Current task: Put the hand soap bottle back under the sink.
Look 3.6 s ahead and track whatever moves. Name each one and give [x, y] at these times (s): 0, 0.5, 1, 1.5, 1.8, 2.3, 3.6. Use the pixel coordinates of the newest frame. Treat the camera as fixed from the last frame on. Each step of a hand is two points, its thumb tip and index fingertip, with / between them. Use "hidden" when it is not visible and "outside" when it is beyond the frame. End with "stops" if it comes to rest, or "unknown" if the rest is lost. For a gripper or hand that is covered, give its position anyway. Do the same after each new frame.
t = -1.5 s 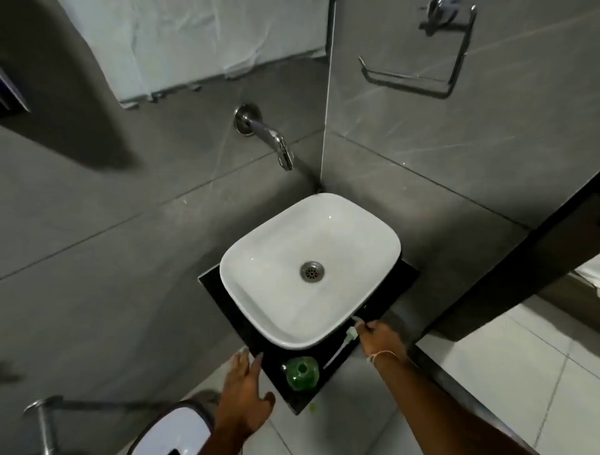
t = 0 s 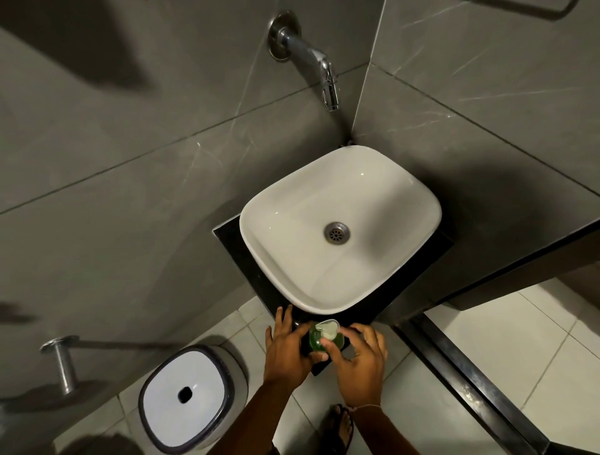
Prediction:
right hand: [324, 340]/[335, 332] [312, 338]/[333, 339] [307, 338]/[335, 338] [309, 342]/[329, 324] [308, 341]/[332, 332] [311, 339]/[324, 323] [314, 342]/[330, 331]

